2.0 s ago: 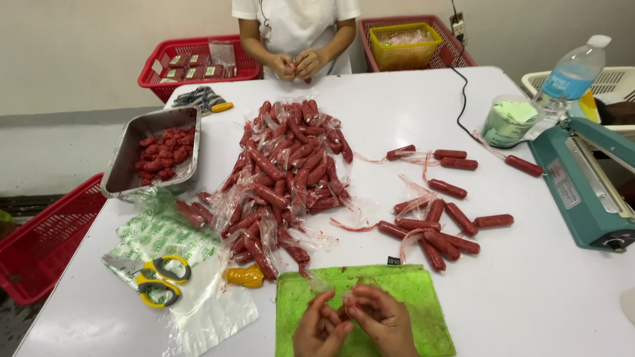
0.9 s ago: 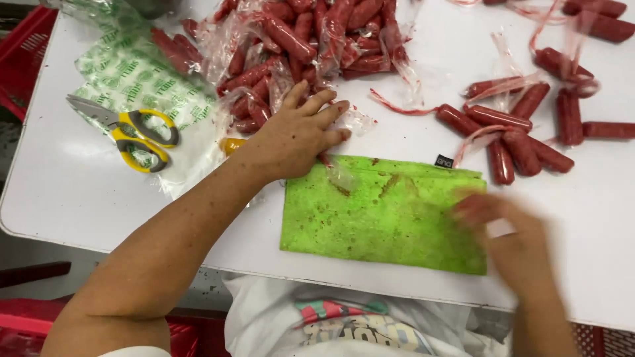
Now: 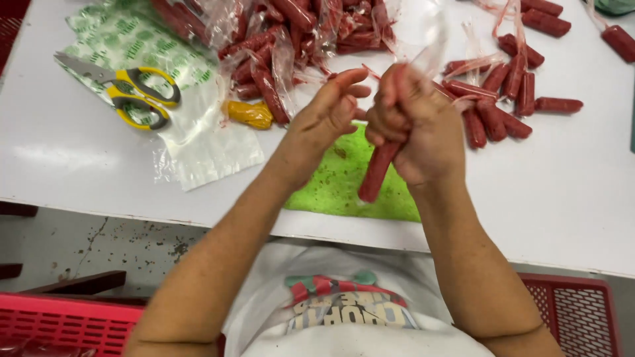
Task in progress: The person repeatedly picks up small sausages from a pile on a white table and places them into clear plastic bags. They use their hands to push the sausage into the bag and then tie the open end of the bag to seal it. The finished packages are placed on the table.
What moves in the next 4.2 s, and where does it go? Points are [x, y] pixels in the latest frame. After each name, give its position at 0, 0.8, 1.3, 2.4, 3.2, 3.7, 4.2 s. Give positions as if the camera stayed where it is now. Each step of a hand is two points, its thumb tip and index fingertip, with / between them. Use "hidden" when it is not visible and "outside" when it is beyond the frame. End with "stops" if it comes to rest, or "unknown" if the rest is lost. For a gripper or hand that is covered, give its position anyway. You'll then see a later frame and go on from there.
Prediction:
red sausage in clear plastic sleeve: [380, 164] [365, 146] [322, 150] [89, 13] [314, 111] hidden hidden
left hand: [353, 100]/[367, 75] [376, 166]/[349, 172] [354, 172]/[324, 177] [159, 67]/[168, 64] [298, 131]/[323, 132] unknown
right hand: [399, 72]/[391, 103] [458, 109]/[491, 45] [364, 148]/[371, 164] outside [360, 125]/[363, 147] unknown

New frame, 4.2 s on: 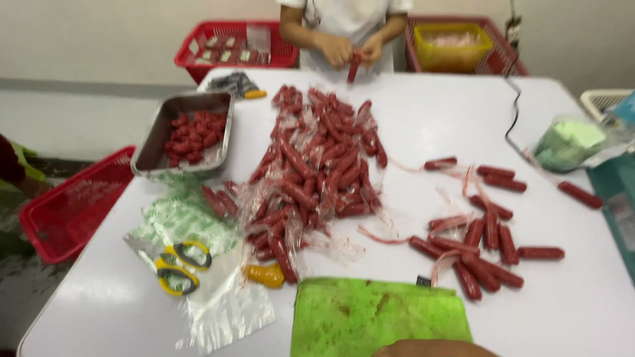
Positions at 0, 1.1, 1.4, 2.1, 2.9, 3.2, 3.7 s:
red sausage in clear plastic sleeve: hidden [363, 331] [365, 333] [376, 313] hidden hidden hidden
red sausage in clear plastic sleeve: [284, 260] [284, 260] [284, 260] [284, 260] [310, 237] [333, 297] [356, 323]

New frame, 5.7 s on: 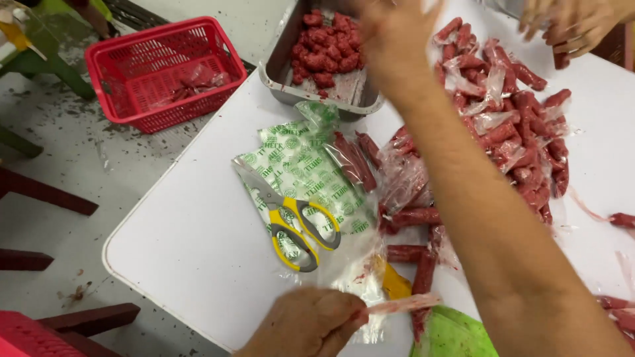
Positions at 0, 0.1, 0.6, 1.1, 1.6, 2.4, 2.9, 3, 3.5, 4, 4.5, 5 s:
red sausage in clear plastic sleeve: [352, 317] [353, 273] [508, 349] outside outside outside outside outside hidden hidden hidden hidden
red sausage in clear plastic sleeve: [424, 278] [424, 278] [424, 278] [424, 278] [424, 278] [424, 278] [424, 278] [422, 297] outside outside outside outside
left hand: [367, 317]/[361, 316] [368, 278]/[361, 273] [506, 350]/[506, 355] outside outside outside [444, 297]/[470, 297] [419, 290]/[436, 291] outside outside outside outside/[442, 334]

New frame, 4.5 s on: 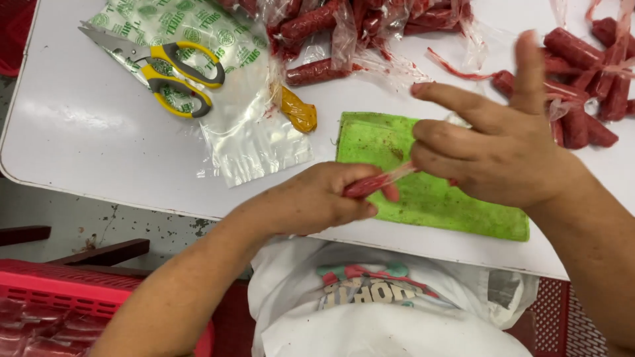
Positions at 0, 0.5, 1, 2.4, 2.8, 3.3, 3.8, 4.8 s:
red sausage in clear plastic sleeve: [365, 185] [272, 145] [225, 103] [430, 252] [433, 136] [432, 186] [419, 174] hidden
red sausage in clear plastic sleeve: [317, 71] [317, 71] [317, 71] [317, 71] [317, 71] [317, 71] [317, 71] [398, 156]
left hand: [374, 211]/[393, 204] [308, 148]/[322, 122] [257, 116]/[264, 116] [406, 219]/[421, 227] [414, 175]/[419, 174] [423, 191]/[411, 173] [435, 170]/[438, 164] [404, 166]/[393, 167]
right hand: [433, 132]/[446, 69] [330, 88]/[350, 98] outside [470, 241]/[471, 235] [438, 161]/[445, 156] [438, 195]/[418, 179] [404, 171]/[399, 150] [455, 103]/[431, 86]

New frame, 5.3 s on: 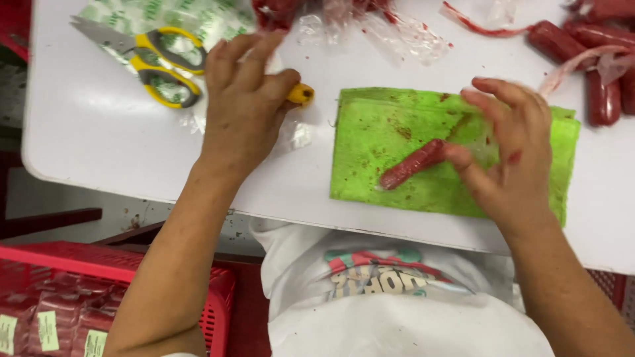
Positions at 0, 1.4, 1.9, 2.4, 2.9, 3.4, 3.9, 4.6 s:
red sausage in clear plastic sleeve: [412, 165] [425, 154] [421, 155] [387, 213] [379, 139] [423, 169] [408, 167] [416, 149]
small yellow wrapped tool: [296, 93] [273, 76] stops
left hand: [295, 91]/[289, 79] [451, 97]/[472, 88] [445, 102]/[423, 143] [378, 266]/[372, 281] [426, 158]/[426, 184] [449, 202]/[429, 164] [409, 164]/[394, 154] [446, 139]/[451, 146]
right hand: [448, 154]/[464, 92] [426, 119]/[410, 151] [438, 157]/[424, 168] [413, 268]/[387, 267] [425, 136]/[422, 131] [436, 179]/[422, 180] [417, 173]/[406, 163] [422, 139]/[418, 140]

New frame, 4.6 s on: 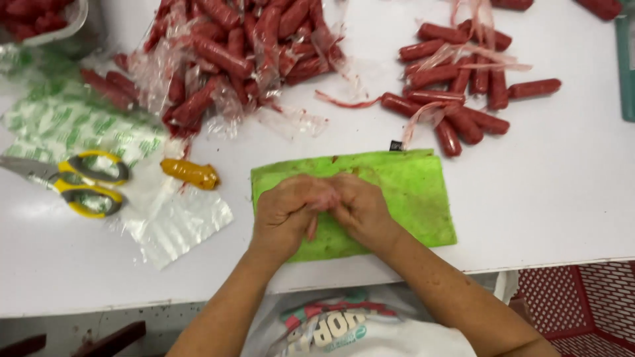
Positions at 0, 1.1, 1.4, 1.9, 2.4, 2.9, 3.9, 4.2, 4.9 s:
red sausage in clear plastic sleeve: [195, 102] [293, 203] [298, 191] [312, 219] [296, 219] [333, 326] [321, 220] [312, 205] [396, 105]
left hand: [324, 200]/[330, 205] [290, 223]/[276, 187] [248, 148]/[295, 180] [310, 184]/[329, 189] [236, 274]/[257, 244] [302, 353]/[313, 343] [337, 248]/[317, 211] [323, 223]/[287, 188] [260, 56]/[215, 10]
right hand: [322, 199]/[323, 199] [282, 165]/[269, 179] [312, 182]/[296, 181] [314, 203]/[314, 218] [293, 254]/[286, 249] [353, 328]/[351, 327] [329, 227]/[316, 230] [305, 209]/[310, 193] [406, 94]/[402, 59]

